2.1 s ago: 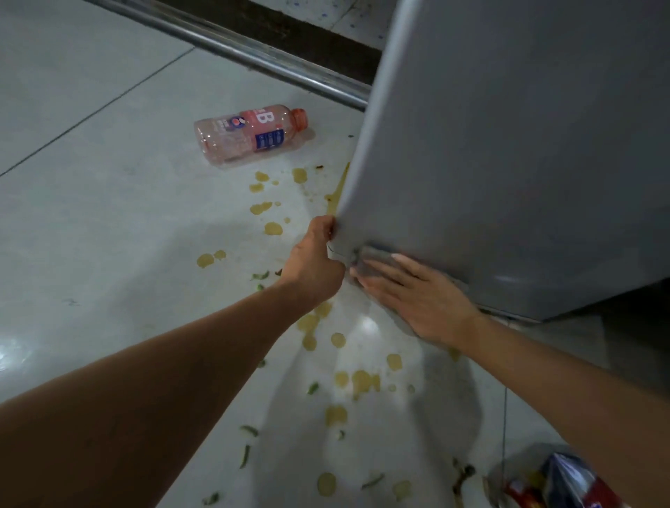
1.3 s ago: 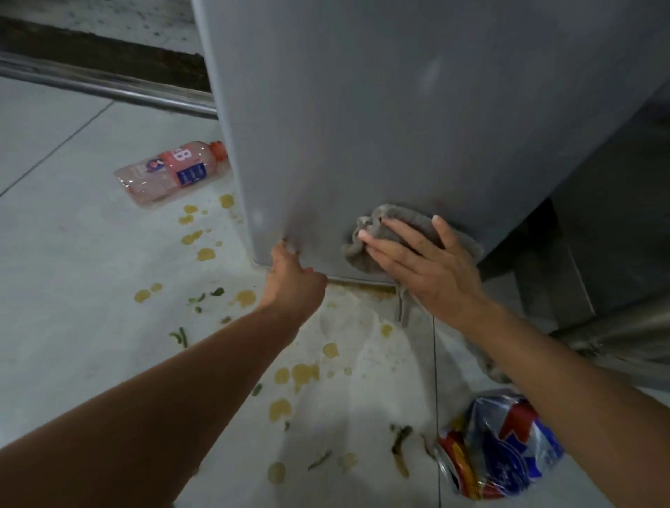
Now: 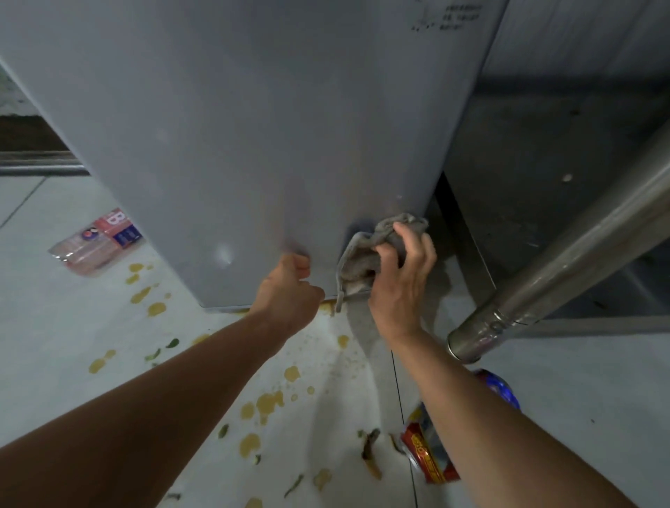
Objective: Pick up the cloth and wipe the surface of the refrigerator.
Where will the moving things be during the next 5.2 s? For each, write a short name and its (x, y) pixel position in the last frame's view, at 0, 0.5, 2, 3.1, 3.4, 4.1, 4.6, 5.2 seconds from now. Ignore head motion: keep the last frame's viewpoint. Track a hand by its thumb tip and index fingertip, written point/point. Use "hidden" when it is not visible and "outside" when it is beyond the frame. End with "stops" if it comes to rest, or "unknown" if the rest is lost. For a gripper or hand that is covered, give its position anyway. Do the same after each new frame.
gray cloth: (372, 251) (383, 270) (223, 304) (77, 186) hidden hidden hidden outside
left hand: (314, 290)/(309, 259) (309, 296)/(313, 275) (152, 313)/(181, 265) outside unknown
right hand: (380, 252)/(381, 242) (392, 269)/(419, 247) (230, 299)/(255, 292) (56, 123)/(45, 50) unknown

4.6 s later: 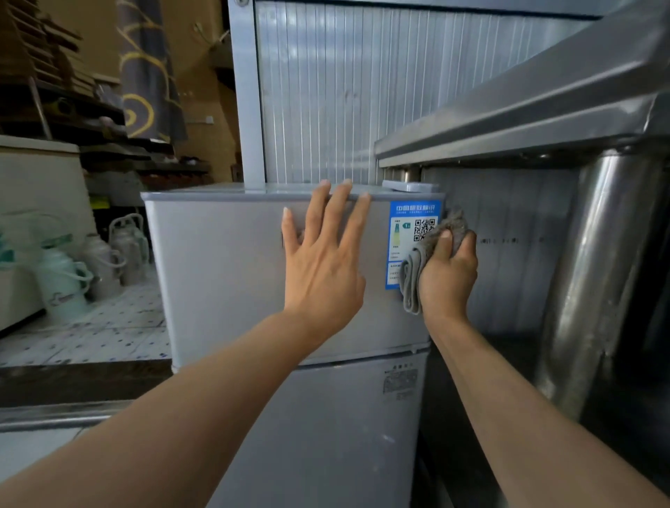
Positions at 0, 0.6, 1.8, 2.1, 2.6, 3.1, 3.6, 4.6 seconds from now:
gray cloth: (427, 257) (418, 340) outside outside outside outside outside outside
left hand: (347, 270)/(359, 194) (311, 416)/(355, 359) outside/(353, 485) outside/(344, 505) outside outside outside outside
right hand: (448, 231)/(439, 236) (427, 329)/(433, 321) (411, 499)/(419, 481) outside outside outside outside outside

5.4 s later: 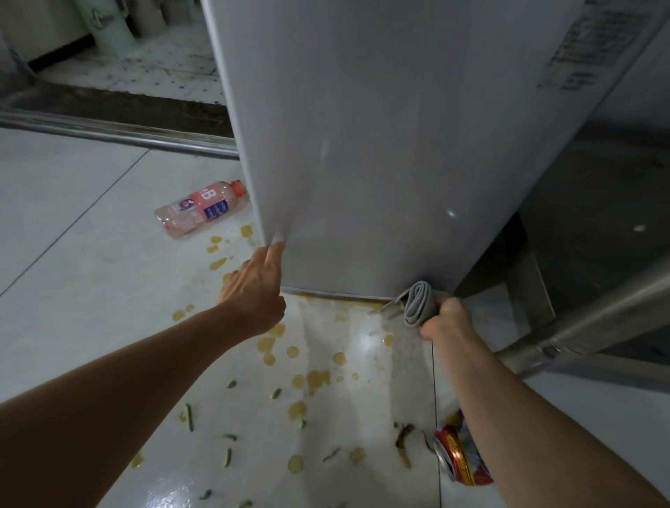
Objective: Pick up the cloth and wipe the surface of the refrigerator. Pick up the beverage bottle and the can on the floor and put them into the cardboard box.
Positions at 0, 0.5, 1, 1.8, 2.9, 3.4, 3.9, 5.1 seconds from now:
gray cloth: (419, 304) (400, 304) (355, 250) hidden hidden hidden hidden hidden
left hand: (276, 296)/(281, 235) (272, 287)/(272, 217) (211, 228)/(213, 140) unknown
right hand: (427, 304)/(427, 295) (401, 286)/(404, 262) (343, 212)/(346, 167) unknown

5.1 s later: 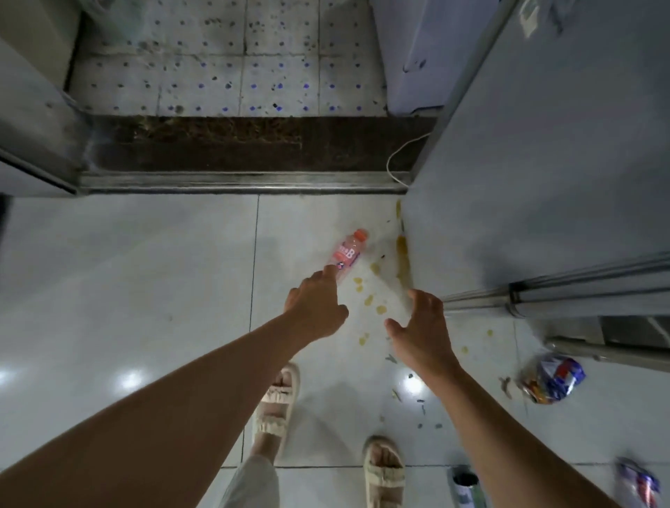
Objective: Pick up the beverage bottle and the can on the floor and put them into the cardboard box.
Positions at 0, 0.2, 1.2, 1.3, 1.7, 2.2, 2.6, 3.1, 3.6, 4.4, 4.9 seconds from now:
pink plastic beverage bottle: (347, 253) (347, 253) (345, 272) (340, 280) (336, 340) (374, 477) outside (425, 481) outside hidden hidden
green and white can: (466, 488) (466, 488) (466, 488) (466, 488) (466, 488) (466, 488) (466, 488) (468, 497) outside hidden hidden
left hand: (342, 306)/(333, 268) (334, 284)/(329, 257) (345, 301)/(327, 279) (343, 313)/(323, 291) (344, 376)/(317, 345) outside/(351, 475) outside outside/(408, 478) outside unknown
right hand: (388, 319)/(410, 290) (366, 300)/(389, 279) (365, 309)/(385, 289) (364, 317)/(384, 294) (376, 374)/(399, 344) outside/(467, 504) outside outside/(495, 502) outside unknown

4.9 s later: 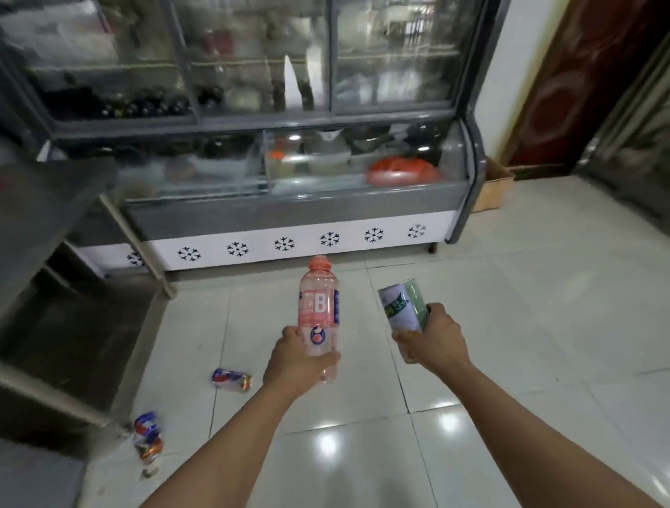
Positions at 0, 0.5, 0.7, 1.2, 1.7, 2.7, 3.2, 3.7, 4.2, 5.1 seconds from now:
pink plastic beverage bottle: (319, 314) (506, 225) (540, 204) (592, 152) (618, 118) (559, 93) (521, 108) (497, 140) (480, 180) (477, 190)
green and white can: (405, 313) (601, 240) (635, 216) outside outside (592, 88) (543, 102) (513, 136) (490, 177) (483, 187)
left hand: (341, 353)/(309, 335) (537, 255)/(495, 242) (566, 231)/(531, 217) (614, 168)/(588, 160) (635, 131)/(616, 123) (576, 97)/(559, 100) (535, 108)/(522, 111) (510, 136)/(499, 141) (491, 177)/(480, 182) (485, 188)/(474, 191)
right hand: (395, 330)/(422, 316) (590, 249)/(612, 246) (624, 224)/(645, 222) (669, 160)/outside outside (590, 89)/(595, 91) (542, 102)/(545, 103) (512, 134)/(516, 136) (490, 174)/(492, 175) (486, 186)/(487, 185)

